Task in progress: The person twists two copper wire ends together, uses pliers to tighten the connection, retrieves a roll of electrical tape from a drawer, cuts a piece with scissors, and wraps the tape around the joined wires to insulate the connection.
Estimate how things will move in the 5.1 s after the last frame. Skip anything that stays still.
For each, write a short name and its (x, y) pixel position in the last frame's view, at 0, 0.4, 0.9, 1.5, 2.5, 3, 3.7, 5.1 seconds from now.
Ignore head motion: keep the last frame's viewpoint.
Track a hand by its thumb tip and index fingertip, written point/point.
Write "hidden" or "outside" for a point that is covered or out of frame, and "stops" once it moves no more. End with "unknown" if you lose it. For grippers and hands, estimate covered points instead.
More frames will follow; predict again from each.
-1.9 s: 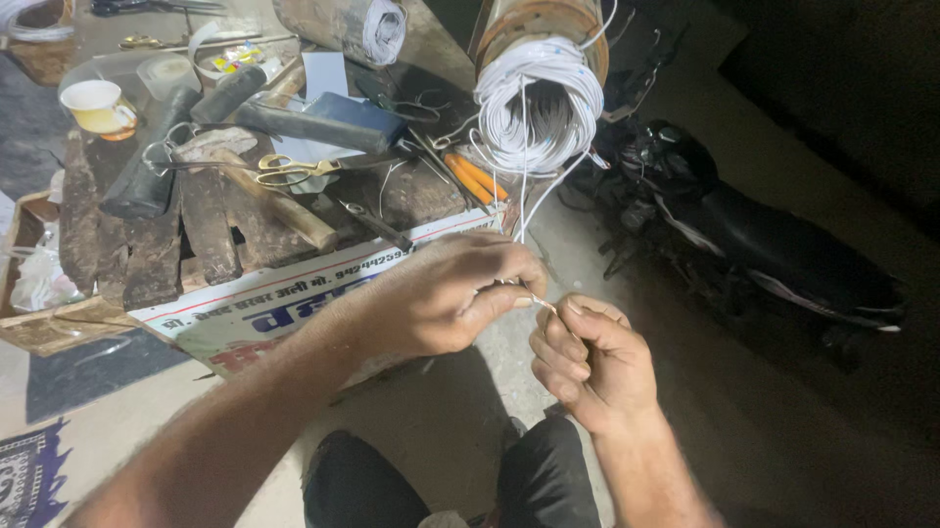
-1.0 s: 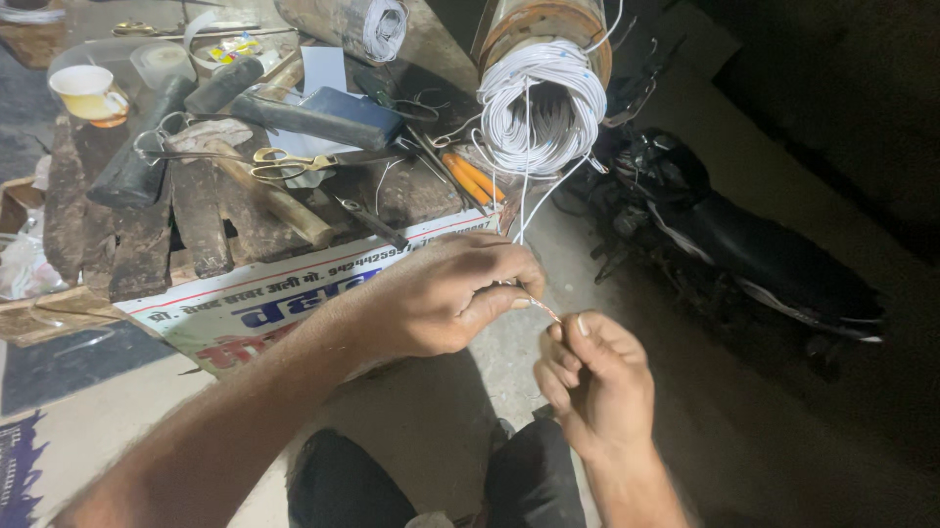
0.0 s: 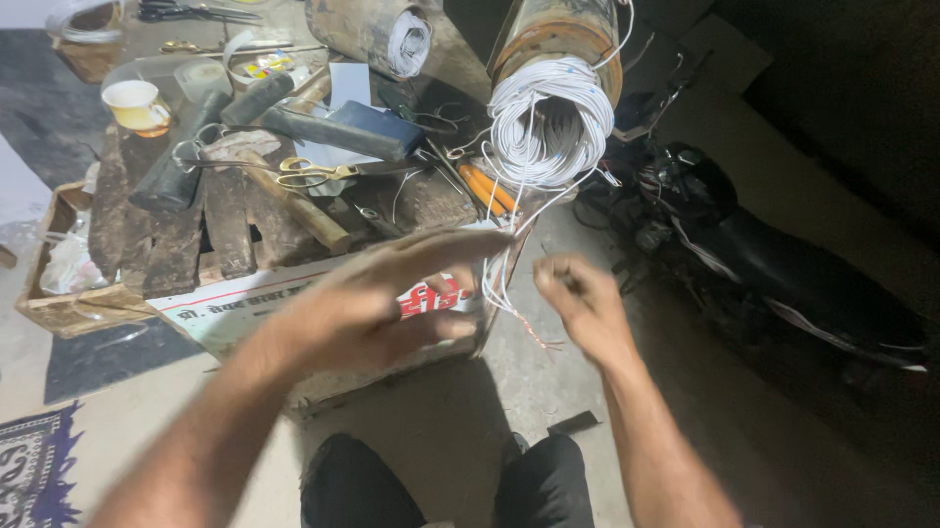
yellow-handled pliers: (480, 183) (473, 178) (513, 217) (582, 406) (551, 413) (546, 405) stops
white wires with twisted copper ends: (508, 308) (508, 308) (500, 302) (519, 315) (497, 318) (498, 319) (503, 318) (498, 327)
left hand: (459, 329)/(487, 248) (473, 338)/(500, 319) (486, 299)/(510, 299) (511, 310)/(538, 320) (491, 307)/(511, 327) (493, 305)/(512, 330) (500, 311)/(518, 328) (491, 318)/(508, 336)
right hand: (535, 278)/(534, 270) (481, 206)/(500, 177) (549, 237)/(534, 237) (571, 445)/(559, 417) (544, 452)/(540, 411) (542, 442)/(541, 426) (528, 460)/(562, 393) (579, 462)/(557, 425)

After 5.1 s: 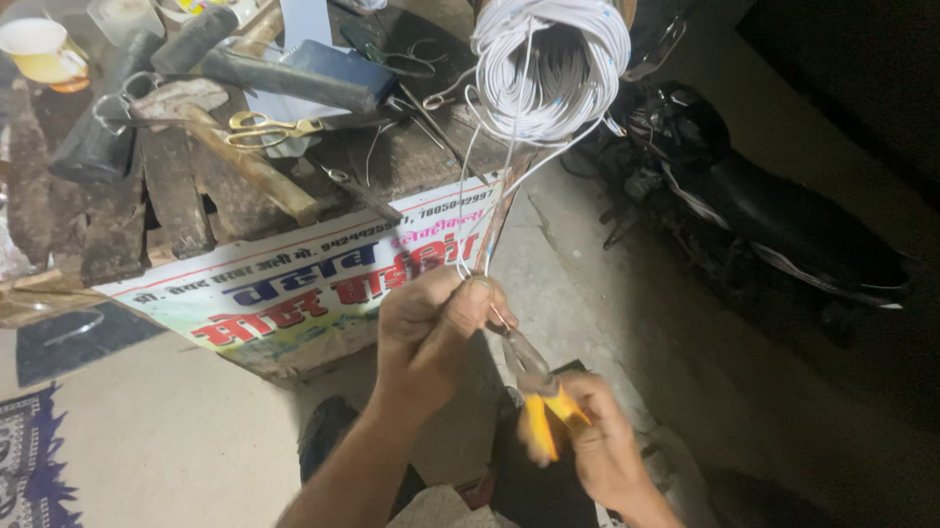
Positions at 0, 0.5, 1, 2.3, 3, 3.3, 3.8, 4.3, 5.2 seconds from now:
yellow-handled pliers: (539, 389) (546, 385) (560, 368) (545, 405) (549, 397) (547, 392) (574, 377) (541, 401) (547, 427)
white wires with twisted copper ends: (486, 301) (493, 301) (492, 299) (503, 302) stops
left hand: (478, 291)/(498, 309) (492, 292)/(502, 313) (485, 293)/(500, 297) (494, 294)/(507, 315) (489, 292)/(504, 312) (491, 293)/(502, 315) (494, 294)/(509, 300) stops
right hand: (575, 432)/(550, 393) (539, 448)/(559, 364) (554, 394)/(574, 377) (541, 500)/(539, 406) (599, 429)/(548, 396) (539, 467)/(554, 363) (560, 411)/(607, 375) (545, 478)/(541, 391) (554, 478)/(532, 429)

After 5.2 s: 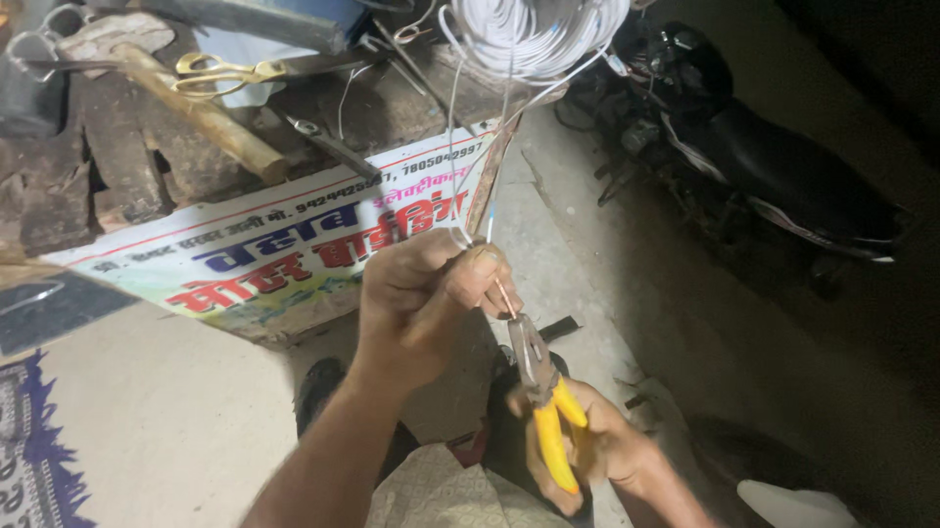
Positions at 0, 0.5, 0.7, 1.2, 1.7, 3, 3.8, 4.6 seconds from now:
yellow-handled pliers: (542, 393) (559, 344) (554, 361) (555, 356) (549, 390) (614, 291) (611, 274) (609, 264)
white wires with twisted copper ends: (493, 273) (498, 266) (500, 265) (506, 265) (511, 268) (516, 230) (504, 238) (502, 231)
left hand: (485, 262)/(500, 283) (489, 259)/(502, 273) (490, 262)/(505, 280) (494, 258)/(505, 272) (499, 260)/(512, 275) (583, 249)/(642, 221) (550, 262)/(615, 232) (564, 254)/(597, 228)
right hand: (550, 444)/(527, 395) (566, 382)/(591, 335) (552, 397)/(559, 360) (532, 393)/(583, 344) (570, 435)/(533, 427) (588, 312)/(616, 281) (581, 294)/(603, 259) (593, 268)/(638, 290)

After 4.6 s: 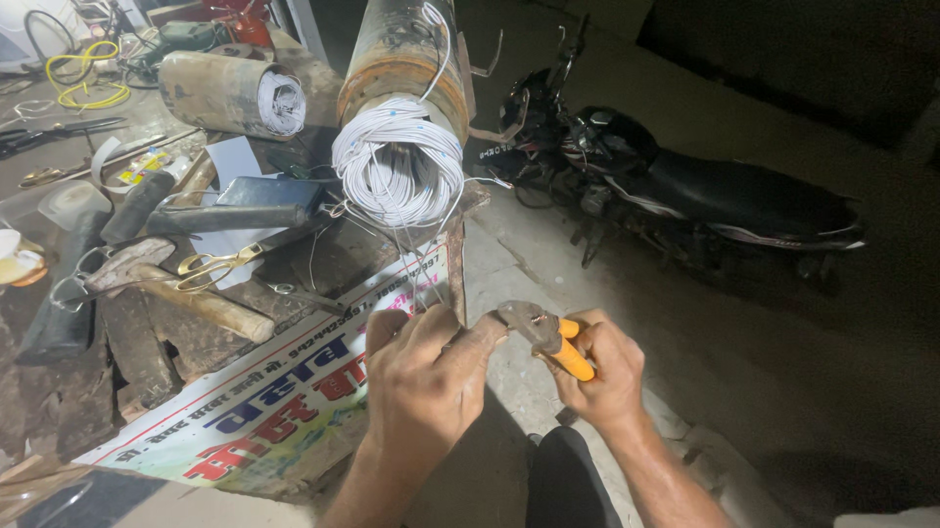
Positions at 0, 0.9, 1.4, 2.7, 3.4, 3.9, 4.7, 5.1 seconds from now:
yellow-handled pliers: (549, 336) (565, 365) (554, 387) (494, 281) (586, 368) (554, 443) (523, 471) (549, 454)
white wires with twisted copper ends: (460, 330) (474, 333) (475, 334) (493, 324) (474, 345) (463, 360) (447, 367) (460, 369)
left hand: (485, 347)/(499, 321) (465, 363)/(494, 322) (466, 361)/(493, 326) (421, 416)/(438, 390) (444, 354)/(473, 349) (435, 361)/(467, 368) (431, 366)/(460, 376) (462, 397)/(489, 409)
right hand: (538, 343)/(579, 352) (548, 381)/(544, 357) (560, 418)/(545, 430) (496, 314)/(508, 315) (611, 408)/(609, 373) (579, 480)/(558, 478) (555, 514)/(530, 502) (563, 488)/(547, 497)

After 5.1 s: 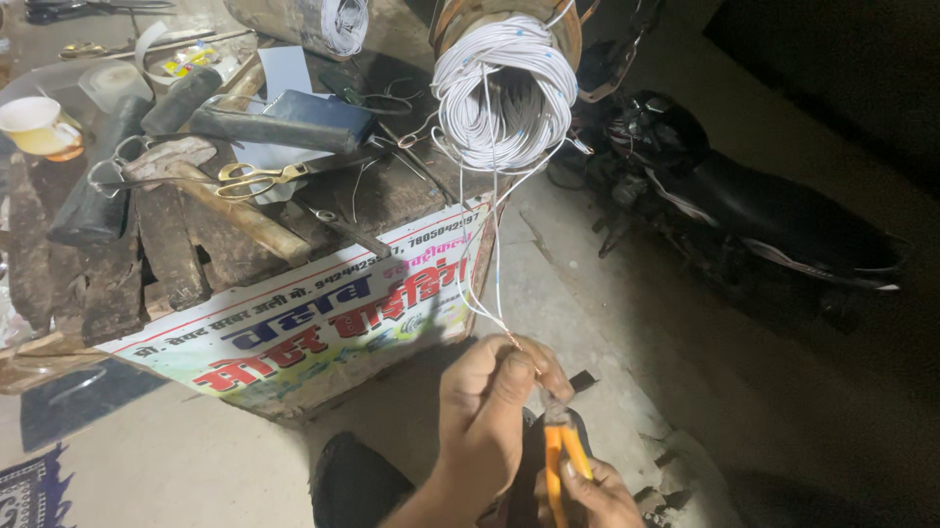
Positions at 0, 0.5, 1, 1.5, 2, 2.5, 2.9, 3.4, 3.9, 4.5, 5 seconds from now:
yellow-handled pliers: (558, 433) (651, 396) (692, 393) (743, 397) (753, 411) (769, 398) (751, 372) (719, 385) (487, 302) (329, 221) (329, 221)
white wires with twisted copper ends: (507, 333) (507, 315) (519, 311) (529, 318) (526, 317) (502, 325) (475, 327) (515, 315) stops
left hand: (519, 360)/(542, 378) (511, 337)/(536, 338) (583, 389)/(592, 397) (573, 366)/(569, 397) (565, 347)/(589, 360) (531, 362)/(564, 354) (570, 402)/(579, 434) (539, 322)/(556, 354) outside (400, 378)/(387, 340) (481, 317)/(492, 262)
right hand: (567, 468)/(547, 472) (624, 433)/(616, 402) (658, 404)/(666, 376) (706, 376)/(731, 362) (733, 370)/(755, 396) (708, 402)/(713, 391) (655, 407)/(642, 377) (681, 404)/(680, 378) (531, 305)/(541, 290) (465, 232)/(459, 207) (520, 258)/(488, 202)

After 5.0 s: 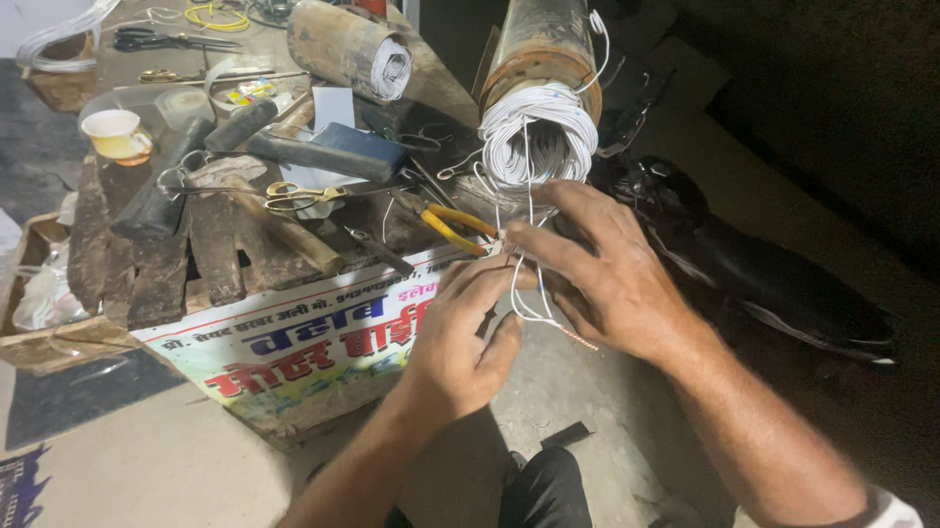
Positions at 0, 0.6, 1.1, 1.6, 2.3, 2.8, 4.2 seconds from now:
white wires with twisted copper ends: (551, 321) (533, 284) (524, 279) (520, 275) (536, 256) (538, 253) (557, 239)
left hand: (512, 322)/(527, 274) (502, 307)/(497, 287) (532, 347)/(511, 278) (522, 307)/(512, 263) (522, 269)/(527, 244) (503, 258)/(520, 252) (495, 263)/(518, 245)
right hand: (547, 277)/(526, 226) (587, 247)/(580, 213) (557, 266)/(522, 241) (560, 270)/(532, 236) (569, 271)/(547, 235) (579, 273)/(556, 245) (627, 217)/(585, 169)

